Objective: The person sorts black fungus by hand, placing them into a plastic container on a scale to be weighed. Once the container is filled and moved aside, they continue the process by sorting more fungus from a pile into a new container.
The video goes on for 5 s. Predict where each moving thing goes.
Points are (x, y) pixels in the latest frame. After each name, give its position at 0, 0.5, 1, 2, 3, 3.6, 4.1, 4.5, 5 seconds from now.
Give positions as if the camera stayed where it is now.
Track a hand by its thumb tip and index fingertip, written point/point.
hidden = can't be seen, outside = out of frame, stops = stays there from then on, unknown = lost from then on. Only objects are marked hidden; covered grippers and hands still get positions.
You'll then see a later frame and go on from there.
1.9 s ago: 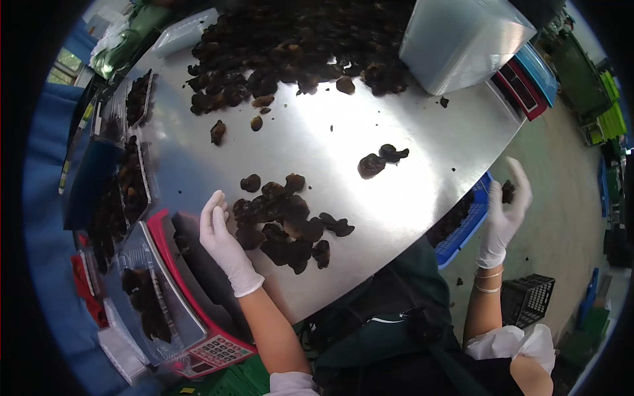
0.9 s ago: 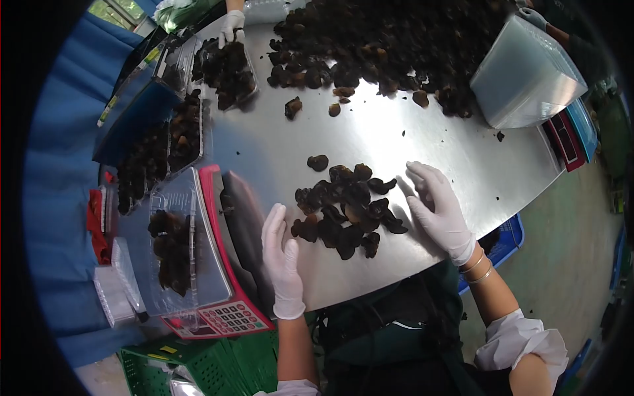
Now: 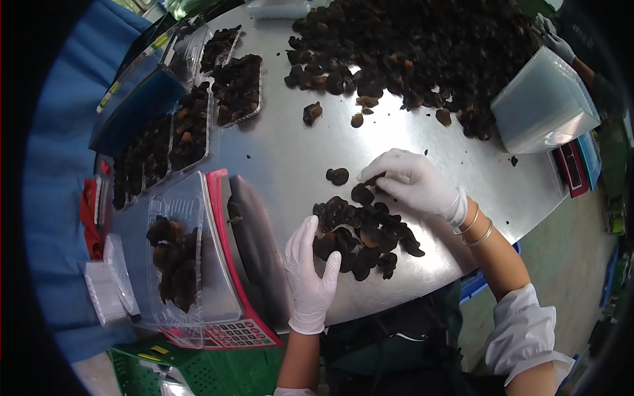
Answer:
handful of black fungus: (361, 233) (361, 237) (352, 220) (153, 276) stops
small clump of black fungus: hidden hidden hidden hidden (250, 200) (313, 230) (226, 231) (150, 298) hidden
left hand: (341, 251)/(312, 219) (356, 261)/(320, 215) (351, 239)/(324, 201) (170, 284)/(122, 258) (178, 348)/(131, 326) (349, 306)/(347, 294) stops
right hand: (381, 189)/(359, 183) (350, 247)/(343, 206) (363, 229)/(339, 209) (165, 263)/(138, 266) (265, 203)/(245, 185) (315, 245)/(306, 224) (225, 246)/(211, 233) (162, 322)/(138, 295) (174, 336)/(167, 330)

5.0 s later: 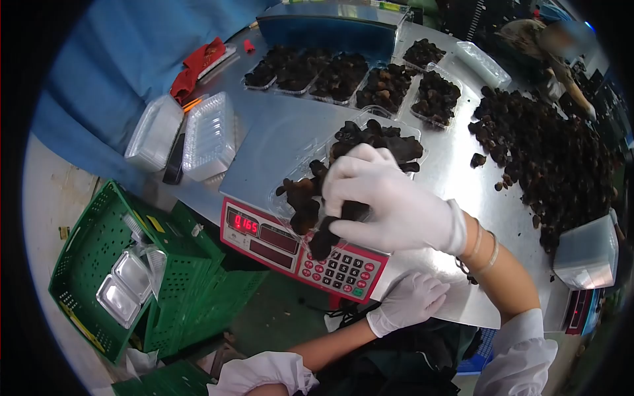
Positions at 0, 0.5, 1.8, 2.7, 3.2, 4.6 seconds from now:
small clump of black fungus: (479, 277) (479, 277) (499, 286) (471, 259) (475, 226) hidden
right hand: (340, 228)/(343, 218) (452, 170)/(446, 164) (523, 298)/(525, 291) (476, 260)/(479, 255) (468, 233)/(472, 226) (493, 240)/(489, 249)

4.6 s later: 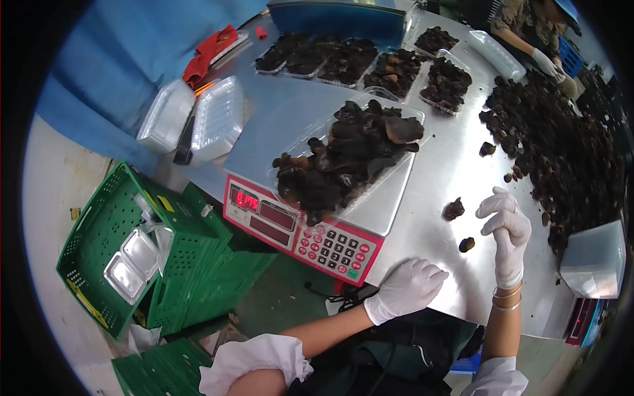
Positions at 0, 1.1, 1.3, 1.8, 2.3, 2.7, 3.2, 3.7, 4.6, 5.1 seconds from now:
clear plastic container: (349, 161) (366, 159) (386, 160) (385, 51) (373, 59) stops
clear plastic container: hidden hidden hidden hidden hidden (216, 124) (214, 101) (205, 107) (315, 152) (321, 141)
crinkled black fungus piece: (453, 210) (453, 210) (453, 210) (453, 210) (453, 210) (453, 210) (453, 210) (453, 210) (396, 124) (325, 130)
left hand: (437, 284)/(443, 275) (318, 143)/(317, 136) (337, 155)/(340, 141) (351, 51)/(353, 46) (347, 56)/(345, 53) (221, 112)/(213, 108) (229, 103)/(228, 110) (209, 91)/(210, 97) (400, 217)/(394, 200) (395, 262)/(408, 251)
right hand: (495, 230)/(490, 239) (421, 255)/(411, 244) (423, 188)/(416, 192) (414, 56)/(416, 64) (408, 73)/(402, 68) (519, 224)/(512, 212) (511, 301)/(510, 287) (469, 269)/(493, 237) (407, 131)/(408, 119) (462, 140)/(472, 114)

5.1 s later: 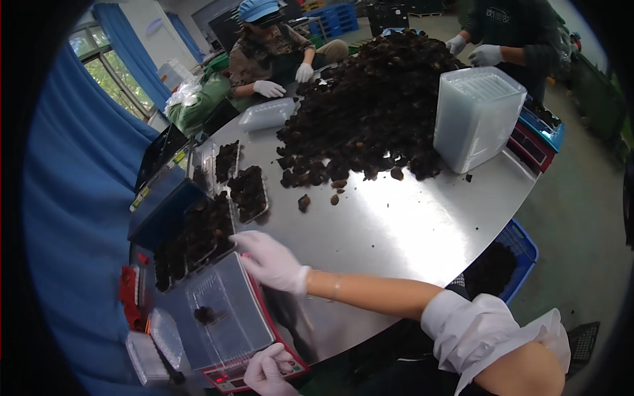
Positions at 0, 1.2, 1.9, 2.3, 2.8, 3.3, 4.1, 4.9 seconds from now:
handful of black fungus: hidden (400, 127) (381, 212) (370, 220) (360, 226) (362, 234) stops
dark brown fungus piece: hidden hidden hidden hidden (372, 278) (369, 281) (368, 281) (473, 209)
left hand: (271, 355)/(275, 343) (353, 252)/(356, 248) (343, 249)/(333, 235) (332, 248)/(323, 235) (331, 247)/(331, 236) (328, 247)/(332, 238) (327, 245)/(332, 236) (333, 249)/(334, 239)
right hand: (241, 260)/(235, 235) (385, 129)/(394, 115) (371, 257)/(360, 232) (377, 204)/(374, 183) (385, 281)/(374, 260) (353, 211)/(342, 209) (377, 294)/(369, 273) (450, 242)/(448, 226)

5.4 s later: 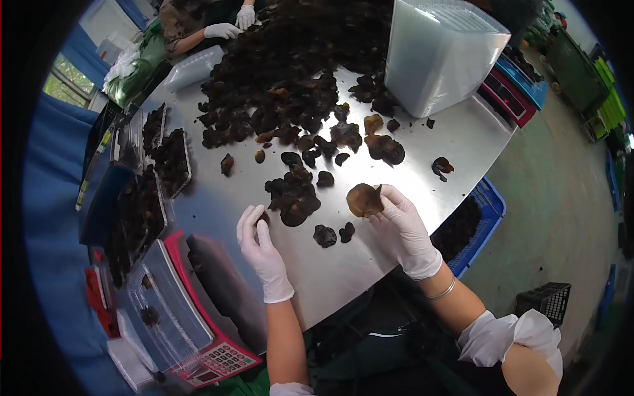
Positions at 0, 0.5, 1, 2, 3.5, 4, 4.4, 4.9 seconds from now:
handful of black fungus: (293, 196) (293, 196) (293, 196) (293, 196) (293, 196) (293, 196) (292, 197) (287, 208)
small round fungus piece: (263, 218) (264, 219) (263, 219) (262, 218) hidden (262, 220) (259, 219) (242, 221)
cupped brown fungus piece: (364, 200) (460, 167) hidden hidden hidden hidden hidden hidden
large brown-black fungus piece: (384, 148) (384, 148) (384, 148) (384, 148) (384, 148) (378, 153) (371, 149) (371, 149)
right hand: (375, 200)/(364, 192) (469, 152)/(456, 143) (366, 218)/(377, 196) (359, 129)/(349, 126) (460, 170)/(474, 150) (375, 154)/(365, 139) (319, 190)/(303, 168) (319, 263)/(301, 256)

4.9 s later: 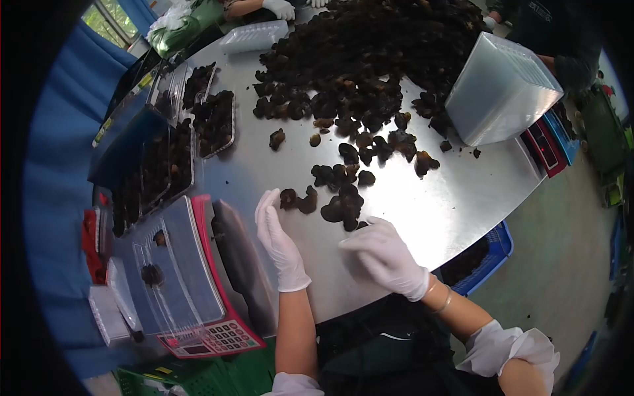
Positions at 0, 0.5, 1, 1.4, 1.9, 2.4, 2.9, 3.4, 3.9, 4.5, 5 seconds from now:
small round fungus piece: (287, 199) (290, 198) (289, 198) (289, 200) (289, 200) (289, 200) (289, 200) (289, 200) (269, 207) (271, 230) (276, 242)
small black fungus piece: hidden hidden hidden hidden (375, 189) (390, 208) (390, 208) hidden hidden hidden hidden
left hand: (265, 207)/(276, 192) (283, 205)/(286, 192) (283, 204)/(285, 192) (284, 214)/(274, 197) unknown
right hand: (361, 259)/(346, 248) (332, 271)/(314, 250) (378, 166)/(371, 158) (360, 192)/(354, 187) (358, 192)/(365, 175) (435, 213)/(439, 209) (357, 218)/(360, 186) (465, 192)/(467, 172) (365, 187)/(354, 168) (397, 241)/(388, 225) (397, 243)/(391, 236)

